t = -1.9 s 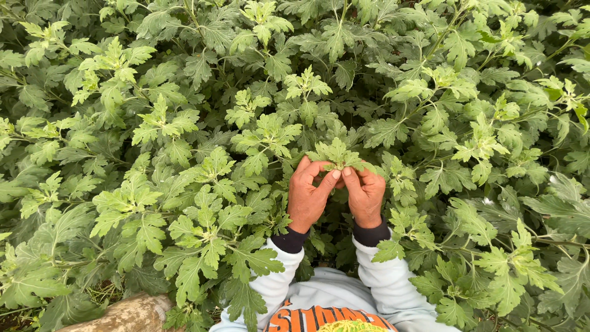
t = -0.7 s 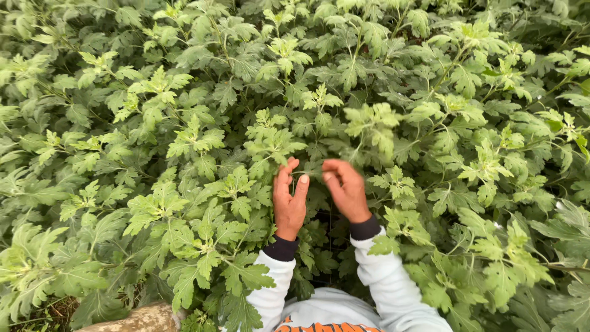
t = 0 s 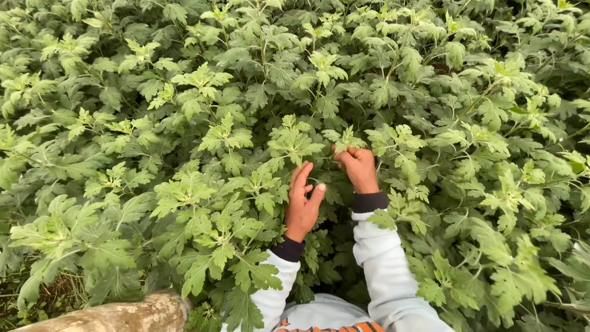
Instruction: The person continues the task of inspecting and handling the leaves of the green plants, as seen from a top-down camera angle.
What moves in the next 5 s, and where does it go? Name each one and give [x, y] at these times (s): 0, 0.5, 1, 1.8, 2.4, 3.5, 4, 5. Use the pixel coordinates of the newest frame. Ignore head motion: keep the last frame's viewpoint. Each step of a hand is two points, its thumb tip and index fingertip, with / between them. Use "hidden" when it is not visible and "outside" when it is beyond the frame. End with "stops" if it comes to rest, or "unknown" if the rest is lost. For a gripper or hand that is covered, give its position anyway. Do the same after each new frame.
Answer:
small light green shoot: [344, 140] [346, 181] [353, 187] [356, 194] [354, 190] [355, 195] [354, 198] [351, 193]
left hand: [322, 184]/[311, 164] [331, 190]/[338, 183] [338, 191]/[339, 191] [338, 190]/[339, 192] [338, 190]/[338, 194] [343, 198]/[342, 192] [339, 202]/[342, 199] [337, 203]/[334, 191]
right hand: [336, 154]/[334, 161] [334, 189]/[336, 185] [347, 192]/[346, 197] [344, 195]/[344, 196] [344, 190]/[346, 197] [356, 200]/[357, 201] [358, 202]/[357, 205] [359, 199]/[353, 191]

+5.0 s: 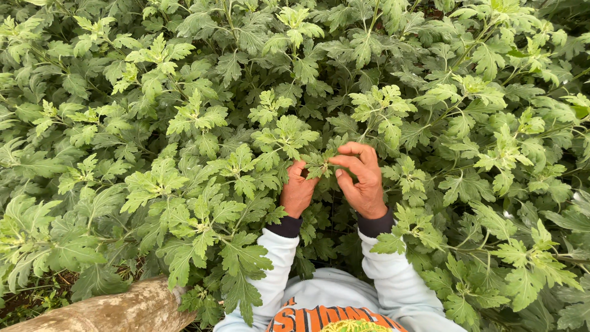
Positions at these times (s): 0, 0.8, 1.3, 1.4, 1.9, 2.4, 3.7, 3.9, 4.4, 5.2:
small light green shoot: [323, 163] [319, 167] [321, 160] [321, 159] [318, 157] [319, 157] [324, 157] [321, 157] [322, 72] [322, 72]
left hand: [321, 174]/[318, 162] [319, 169]/[315, 160] [317, 171]/[316, 161] [321, 170]/[316, 160] [324, 163]/[318, 152] [321, 170]/[316, 161] [311, 171]/[307, 163] [312, 170]/[307, 161] [301, 167]/[288, 149] [266, 161]/[244, 146]
right hand: [339, 168]/[332, 160] [335, 175]/[328, 166] [336, 172]/[329, 161] [335, 171]/[328, 161] [333, 165]/[327, 162] [336, 166]/[329, 160] [330, 160]/[333, 168] [323, 158]/[327, 167] [321, 171]/[322, 171] [274, 125]/[278, 121]

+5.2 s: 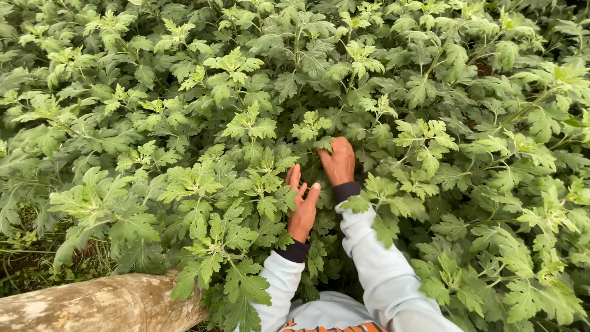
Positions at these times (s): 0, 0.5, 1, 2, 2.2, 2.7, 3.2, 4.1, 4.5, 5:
short green leafy shoot: hidden hidden hidden [351, 174] [348, 169] [354, 182] [350, 178] [370, 174] [401, 182] [388, 196]
left hand: [314, 181]/[294, 163] [319, 181]/[301, 162] [327, 188]/[308, 166] [344, 189]/[343, 172] [328, 186]/[331, 173] [341, 178]/[347, 173] [347, 177]/[344, 166] [345, 175]/[336, 156] [346, 171]/[349, 164] [345, 170]/[357, 166]
right hand: [321, 148]/[325, 145] [323, 152]/[325, 144] [345, 94]/[361, 81] [357, 172]/[356, 165] [356, 170]/[357, 163] [353, 173]/[357, 169] [353, 176]/[353, 171] [364, 178]/[365, 168] [394, 183]/[395, 174] [378, 203]/[379, 191]

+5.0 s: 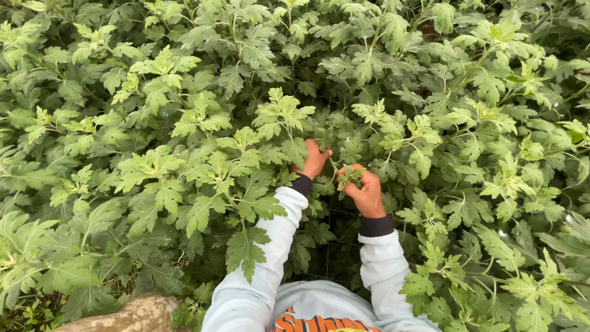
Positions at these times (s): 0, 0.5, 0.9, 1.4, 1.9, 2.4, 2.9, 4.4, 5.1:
short green leafy shoot: [350, 176] [352, 169] [336, 156] [293, 144] [293, 149] [295, 147] [312, 146] [329, 152] [325, 153]
left hand: [306, 157]/[318, 150] [297, 159]/[312, 152] [315, 147]/[320, 139] [285, 152]/[287, 149] [286, 152]/[289, 149] [290, 154]/[295, 151] [302, 151]/[307, 147] [314, 156]/[311, 149] [305, 149]/[308, 142]
right hand: [340, 186]/[339, 174] [342, 176]/[342, 166] [328, 162]/[330, 151] [309, 149]/[309, 142] [306, 146]/[306, 147] [303, 150]/[303, 145] [324, 154]/[326, 152] [323, 160]/[324, 155] [333, 159]/[335, 161]

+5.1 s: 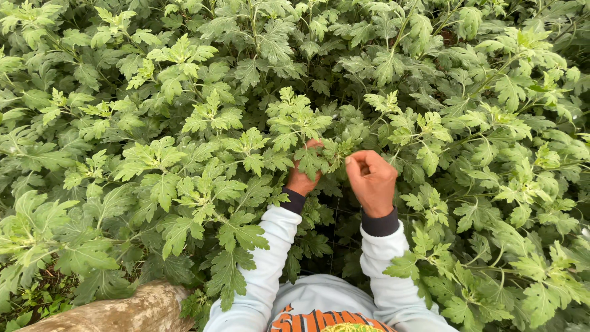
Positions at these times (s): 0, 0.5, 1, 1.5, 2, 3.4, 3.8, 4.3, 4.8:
short green leafy shoot: [337, 152] [338, 157] [333, 150] [333, 150] [330, 145] [313, 149] [313, 143] [310, 141] [312, 148]
left hand: [318, 146]/[321, 140] [328, 154]/[332, 144] [317, 159]/[320, 148] [326, 158]/[319, 141] [327, 155]/[315, 142] [316, 159]/[305, 142] [312, 157]/[298, 140] [271, 168]/[254, 151] [302, 155]/[276, 134]
right hand: [349, 158]/[351, 160] [347, 167]/[347, 171] [351, 165]/[348, 166] [340, 151]/[341, 148] [340, 150]/[339, 149] [317, 143]/[318, 144] [324, 141]/[320, 142] [316, 144]/[316, 142] [321, 149]/[324, 148]

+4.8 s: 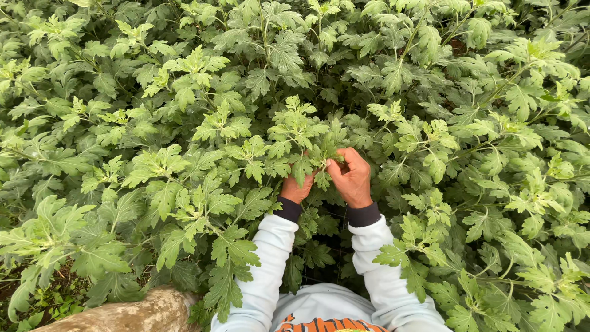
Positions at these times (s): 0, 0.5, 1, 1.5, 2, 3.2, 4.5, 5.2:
tall broad-leaved green shoot: [418, 14] [418, 14] [418, 14] [413, 14] [367, 144] [364, 169] [368, 170] [362, 176]
left hand: [312, 165]/[287, 144] [323, 158]/[288, 133] [329, 166]/[302, 138] [327, 175]/[305, 148] [364, 167]/[358, 156] [365, 174]/[357, 160] [363, 179]/[363, 169] [364, 181]/[361, 171]
right hand: [332, 159]/[335, 158] [345, 161]/[344, 157] [347, 139]/[351, 122] [389, 92]/[389, 82] [361, 183]/[359, 177] [371, 171]/[371, 179] [371, 183]/[374, 160] [408, 193]/[408, 191]

